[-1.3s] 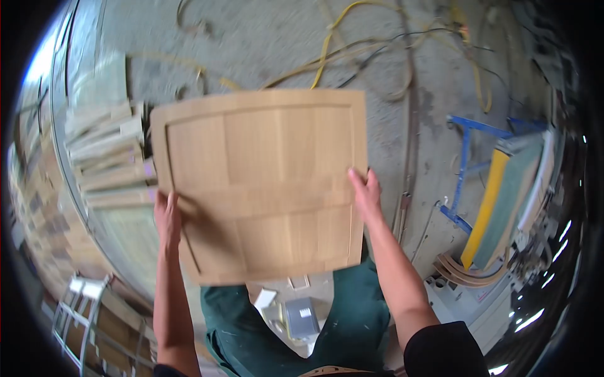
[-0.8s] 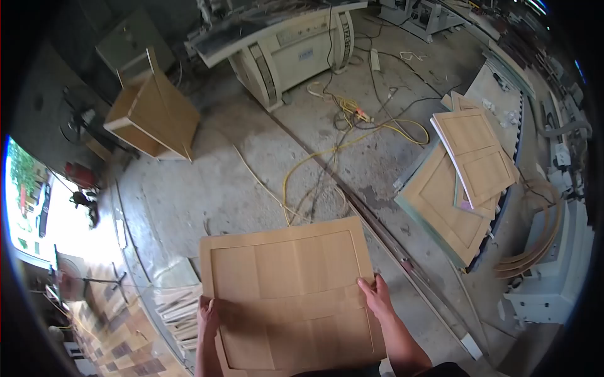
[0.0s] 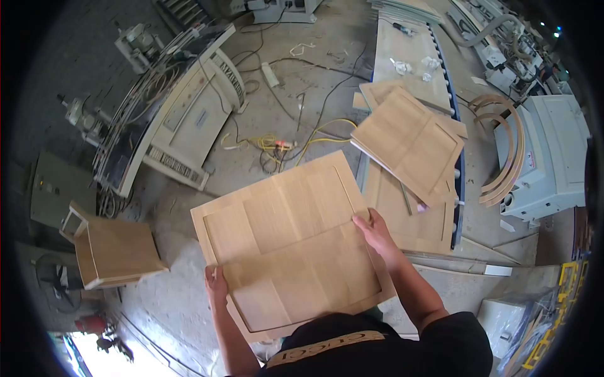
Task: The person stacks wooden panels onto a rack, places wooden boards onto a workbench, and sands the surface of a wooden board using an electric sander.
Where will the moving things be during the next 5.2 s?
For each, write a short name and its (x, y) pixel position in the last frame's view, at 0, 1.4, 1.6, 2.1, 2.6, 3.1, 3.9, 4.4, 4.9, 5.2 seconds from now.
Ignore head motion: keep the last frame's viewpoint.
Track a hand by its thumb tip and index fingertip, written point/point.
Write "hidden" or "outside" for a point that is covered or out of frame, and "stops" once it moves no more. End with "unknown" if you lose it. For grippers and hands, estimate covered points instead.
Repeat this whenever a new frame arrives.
wooden veneer panel: (291, 247) (325, 50) (341, 46) (364, 44) (385, 54) (392, 58) stops
wide rectangular wooden frame: (278, 212) (341, 19) (359, 22) (385, 26) (406, 42) (413, 48) (412, 47) (422, 28) (434, 43) (435, 54)
narrow rectangular wooden frame: (304, 285) (317, 57) (328, 44) (349, 32) (374, 41) (382, 44) stops
left hand: (218, 267)/(214, 267) (292, 18)/(289, 21) (321, 15)/(319, 18) (366, 14)/(364, 16) (394, 29)/(392, 30) (402, 35)/(401, 37) (399, 36)/(402, 36) (417, 21)/(418, 23) (440, 35)/(440, 36) (442, 45)/(444, 45)
right hand: (355, 216)/(357, 214) (371, 41)/(373, 47) (380, 43)/(381, 49) (389, 46)/(388, 52) (402, 57)/(401, 64) (406, 62)/(405, 67) (403, 58)/(406, 65) (423, 43)/(426, 49) (450, 58)/(452, 64) (450, 70)/(452, 76)

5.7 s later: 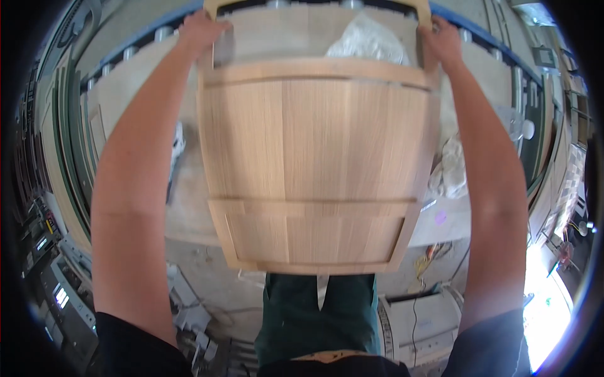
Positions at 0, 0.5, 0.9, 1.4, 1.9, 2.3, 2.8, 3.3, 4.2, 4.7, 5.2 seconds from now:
wide rectangular wooden frame: (319, 33) (373, 81) stops
narrow rectangular wooden frame: (316, 238) (316, 238) (325, 235) (383, 290) (449, 243) (473, 205) (470, 222) stops
electric disc sander: (176, 156) (176, 156) (176, 156) (176, 156) (176, 156) (176, 156) (176, 156) (165, 178) (335, 329) (335, 332) (270, 306)
left hand: (227, 25)/(207, 17) (238, 225)/(211, 204) (231, 236)/(214, 223) (333, 288)/(318, 267) (427, 305)/(428, 291) (390, 308)/(384, 296) (216, 261)/(192, 250) (177, 183)/(157, 168) (325, 356)/(320, 338) (297, 339)/(295, 330) (256, 226)/(248, 179)
right hand: (421, 28)/(433, 19) (416, 211)/(430, 196) (398, 253)/(416, 240) (435, 292)/(426, 296) (442, 295)/(434, 289) (453, 264)/(446, 257) (422, 280)/(417, 277) (338, 311)/(336, 306) (350, 333)/(338, 319) (347, 335)/(340, 316) (259, 313)/(284, 300)

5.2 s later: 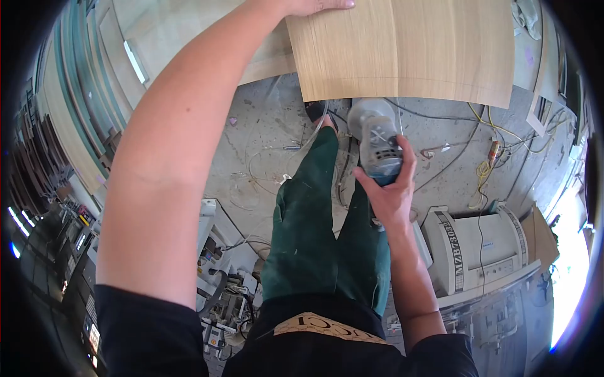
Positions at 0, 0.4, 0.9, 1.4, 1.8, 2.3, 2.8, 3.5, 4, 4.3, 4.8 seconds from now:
electric disc sander: (379, 151) (322, 129) (394, 132) (360, 127) (439, 133) (498, 148) (502, 143) (501, 137) (499, 139) (515, 145) (423, 131)
right hand: (359, 173)/(400, 136) (312, 159)/(342, 115) (372, 151)/(415, 122) (345, 155)/(378, 116) (417, 147)/(457, 122) (485, 144)/(511, 137) (483, 149)/(508, 133) (482, 148)/(506, 127) (481, 151)/(506, 129) (502, 145)/(524, 136) (402, 151)/(438, 119)

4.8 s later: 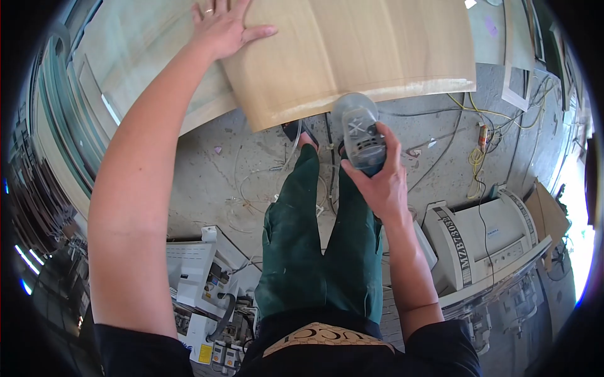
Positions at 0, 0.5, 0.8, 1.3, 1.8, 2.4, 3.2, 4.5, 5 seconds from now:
wooden veneer panel: (344, 38) (344, 38) (344, 38) (344, 38) (344, 38) (344, 38) (347, 1) (301, 77) (323, 83)
electric disc sander: (362, 141) (292, 151) (281, 156) (353, 137) (443, 133) (471, 127) (471, 179) (432, 165) (349, 201)
right hand: (349, 164)/(383, 124) (289, 176)/(305, 133) (279, 180)/(296, 137) (336, 160)/(372, 120) (427, 145)/(460, 118) (459, 143)/(484, 115) (461, 185)/(485, 166) (423, 185)/(444, 142) (361, 220)/(351, 185)

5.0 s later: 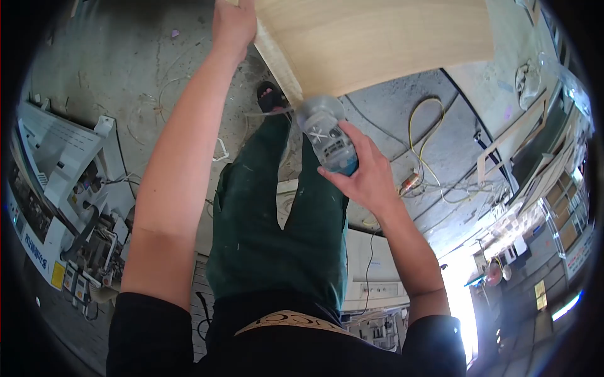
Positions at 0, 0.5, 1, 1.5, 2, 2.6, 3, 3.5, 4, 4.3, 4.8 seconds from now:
wooden veneer panel: (368, 28) (364, 26) (366, 27) (355, 24) (352, 19) (355, 21) (355, 20) (339, 5) (327, 8) (328, 11) (324, 6)
electric disc sander: (330, 141) (390, 118) (340, 133) (414, 109) (407, 112) (371, 127) (375, 123) (421, 143) (415, 115) (405, 103) (472, 104)
left hand: outside outside outside outside outside outside outside (274, 50)/(283, 54) (225, 50)/(233, 56) stops
right hand: (328, 172)/(348, 124) (371, 144)/(409, 103) (337, 160)/(366, 113) (393, 131)/(431, 96) (386, 137)/(422, 101) (356, 153)/(393, 113) (356, 151)/(393, 110) (399, 161)/(441, 129) (398, 140)/(435, 102) (391, 129)/(425, 88) (456, 110)/(486, 95)

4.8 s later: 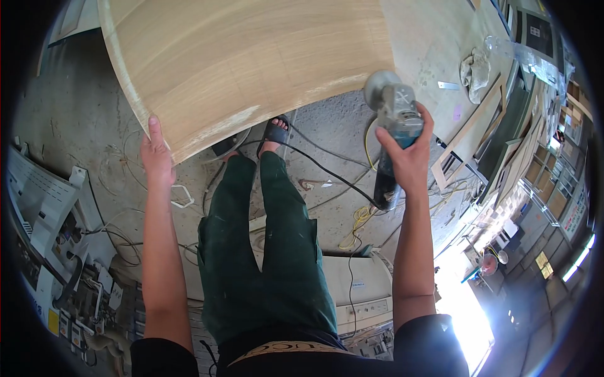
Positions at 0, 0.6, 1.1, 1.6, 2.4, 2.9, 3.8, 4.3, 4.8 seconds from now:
wooden veneer panel: (245, 49) (247, 49) (244, 45) (244, 49) (244, 47) (242, 39) (236, 21) (258, 26) (267, 20)
electric disc sander: (397, 121) (338, 127) (409, 117) (380, 125) (357, 125) (413, 117) (378, 183) (376, 199) (317, 197)
left hand: (151, 117)/(163, 116) (150, 117)/(163, 118) (151, 117)/(162, 117) (151, 117)/(163, 119) (151, 117)/(163, 116) (152, 118)/(164, 120) (116, 61)/(136, 64) (154, 96)/(180, 85) (113, 46)/(142, 40)
right hand: (378, 133)/(415, 104) (325, 157)/(362, 108) (390, 127)/(426, 103) (355, 142)/(395, 107) (339, 152)/(376, 107) (394, 124)/(428, 101) (367, 198)/(402, 162) (355, 213)/(404, 181) (285, 208)/(359, 178)

